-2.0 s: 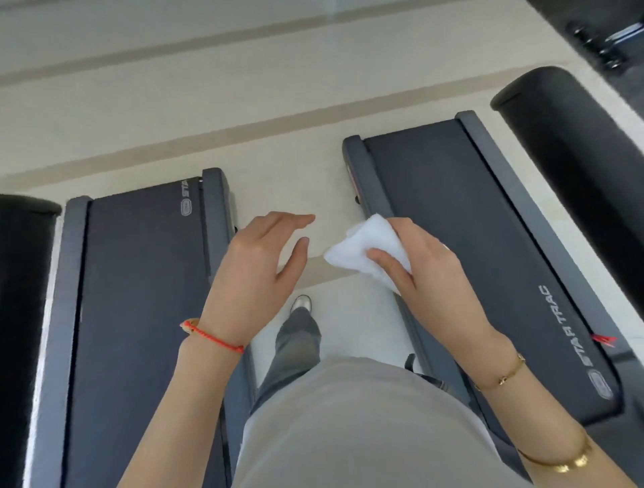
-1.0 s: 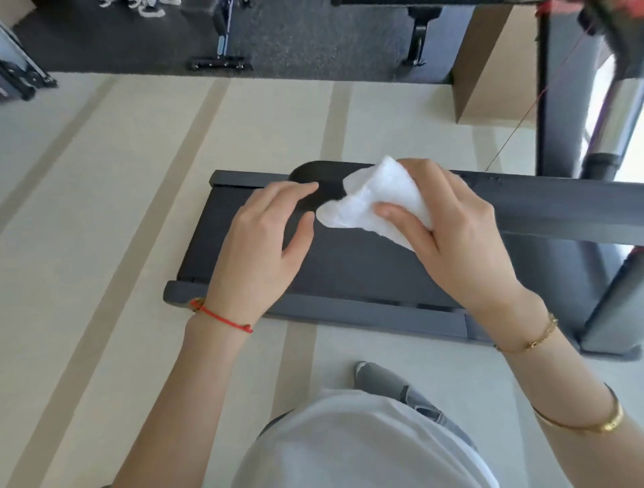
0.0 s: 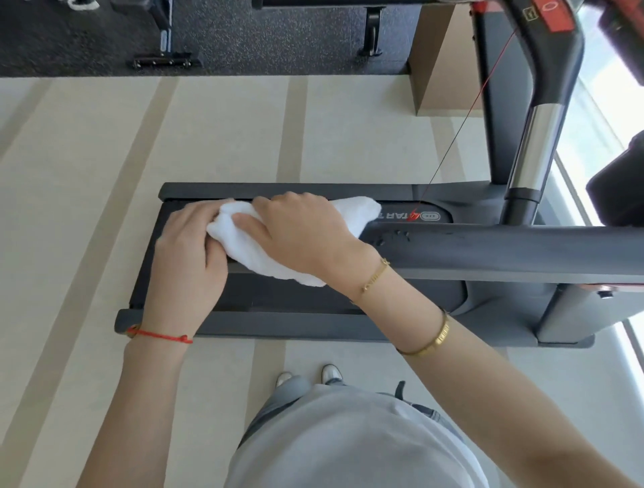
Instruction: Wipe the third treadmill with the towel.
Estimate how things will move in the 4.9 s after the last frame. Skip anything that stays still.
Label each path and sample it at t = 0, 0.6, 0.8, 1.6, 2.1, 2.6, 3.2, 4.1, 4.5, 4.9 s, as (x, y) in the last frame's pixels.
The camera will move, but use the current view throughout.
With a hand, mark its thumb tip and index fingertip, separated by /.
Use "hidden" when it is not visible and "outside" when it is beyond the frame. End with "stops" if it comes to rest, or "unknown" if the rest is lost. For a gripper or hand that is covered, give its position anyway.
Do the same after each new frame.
white towel: (290, 238) (270, 233) (279, 238) (262, 232) (356, 240) (404, 243) (348, 242) (254, 234) (263, 233) (279, 240)
left hand: (204, 236)/(226, 208) (189, 233)/(204, 220) (191, 232)/(206, 212) (188, 233)/(202, 221) (261, 234)/(275, 219) (316, 234)/(324, 220) (247, 227)/(252, 216) (182, 226)/(204, 219) (185, 223)/(208, 216) (184, 225)/(209, 215)
right hand: (239, 208)/(271, 218) (224, 205)/(261, 222) (235, 223)/(267, 224) (230, 200)/(265, 226) (328, 214)/(340, 223) (373, 221)/(385, 234) (303, 231)/(331, 225) (203, 199)/(235, 226) (218, 199)/(247, 222) (231, 249)/(252, 211)

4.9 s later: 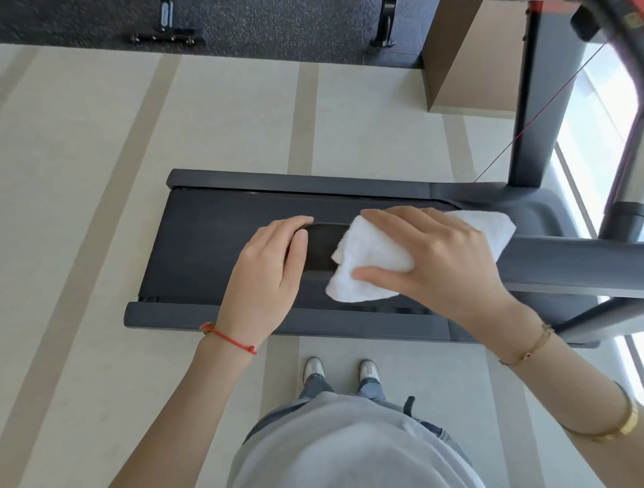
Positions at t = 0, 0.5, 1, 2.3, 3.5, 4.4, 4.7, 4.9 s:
white towel: (408, 253) (431, 256) (399, 250) outside outside outside outside outside
left hand: (297, 232)/(309, 220) (295, 235)/(307, 219) (309, 230)/(330, 222) (593, 246)/(586, 242) (618, 249)/(605, 243) outside outside outside
right hand: (356, 261)/(367, 219) (377, 251)/(398, 219) (356, 225)/(387, 242) outside outside outside outside outside

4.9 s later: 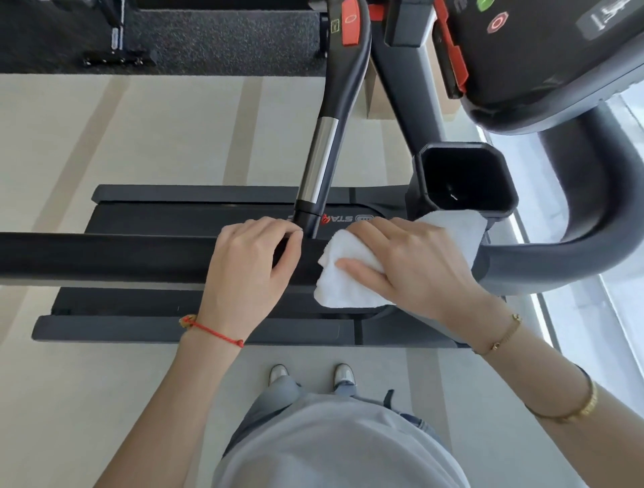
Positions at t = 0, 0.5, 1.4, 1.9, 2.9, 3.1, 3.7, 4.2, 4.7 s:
white towel: (392, 260) (317, 256) (227, 265) (285, 269) (514, 249) (572, 193) (497, 209) (501, 208) (484, 191)
left hand: (292, 235)/(296, 239) (201, 226)/(214, 232) (138, 243)/(160, 235) (201, 244)/(222, 237) (388, 214)/(395, 203) (407, 193)/(410, 182) (422, 162)/(416, 148) (423, 169)/(415, 151) (424, 168)/(417, 153)
right hand: (344, 251)/(362, 239) (267, 248)/(293, 229) (187, 248)/(209, 223) (247, 252)/(267, 225) (526, 210)/(523, 219) (610, 138)/(606, 182) (484, 159)/(500, 172) (470, 185)/(504, 160) (465, 158)/(472, 145)

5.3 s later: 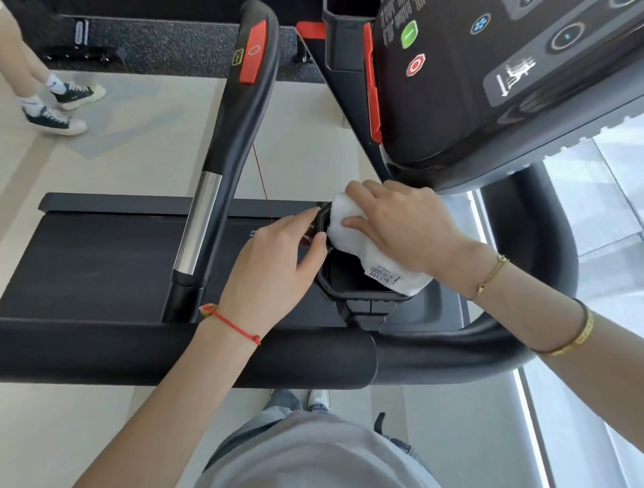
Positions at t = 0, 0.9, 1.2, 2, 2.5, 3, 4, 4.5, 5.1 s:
white towel: (376, 241) (393, 248) (409, 280) (370, 247) (407, 259) (409, 267) (388, 248) (369, 244) (364, 239)
left hand: (319, 234)/(325, 213) (322, 231)/(323, 205) (322, 232)/(324, 206) (321, 234)/(321, 209) (321, 232)/(324, 205) (321, 233)/(326, 208) (321, 234)/(322, 211) (304, 237)/(309, 231) (320, 244)/(317, 225)
right hand: (347, 217)/(369, 205) (377, 211)/(402, 200) (387, 252)/(422, 250) (339, 223)/(353, 207) (392, 226)/(412, 211) (392, 231)/(417, 241) (362, 213)/(368, 188) (338, 219)/(319, 207) (331, 223)/(349, 203)

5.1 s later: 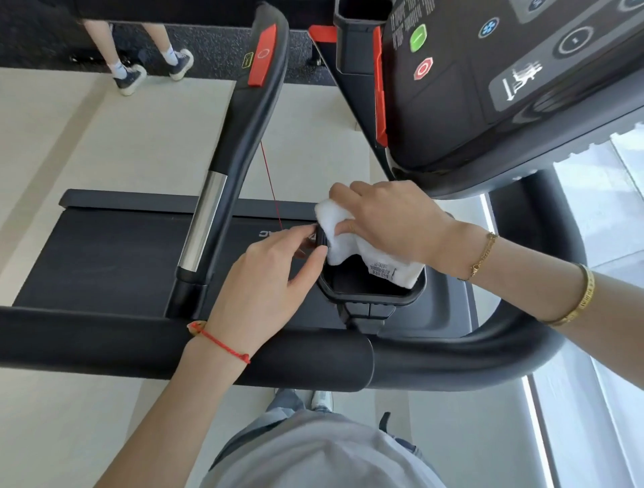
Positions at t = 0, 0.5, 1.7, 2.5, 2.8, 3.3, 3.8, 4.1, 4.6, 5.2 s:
white towel: (366, 244) (401, 261) (378, 320) (403, 313) (412, 288) (414, 273) (411, 283) (414, 266) (400, 267) (369, 277)
left hand: (320, 248)/(319, 228) (328, 235)/(332, 196) (318, 224)/(334, 201) (318, 228)/(335, 201) (319, 228)/(336, 200) (320, 227)/(337, 199) (322, 228)/(337, 197) (321, 229)/(336, 198) (321, 231)/(336, 199) (318, 228)/(333, 193)
right hand: (333, 227)/(352, 207) (392, 229)/(421, 225) (347, 301)/(364, 269) (378, 293)/(397, 268) (404, 257)/(431, 231) (402, 237)/(434, 242) (401, 251)/(438, 262) (403, 222)/(434, 238) (397, 255)/(388, 229) (342, 258)/(353, 247)

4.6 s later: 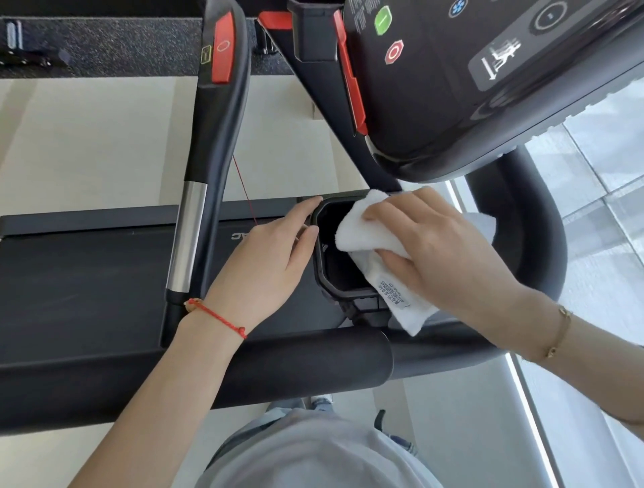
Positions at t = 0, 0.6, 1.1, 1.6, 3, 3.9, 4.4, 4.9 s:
white towel: (397, 254) (366, 268) (364, 266) (392, 261) (399, 252) (413, 285) (376, 313) (381, 306)
right hand: (393, 242)/(381, 217) (336, 252)/(345, 240) (361, 257)/(360, 261) (376, 240)/(363, 223) (383, 239)/(416, 236) (406, 288)/(417, 237) (336, 317)/(341, 279) (360, 298)/(372, 273)

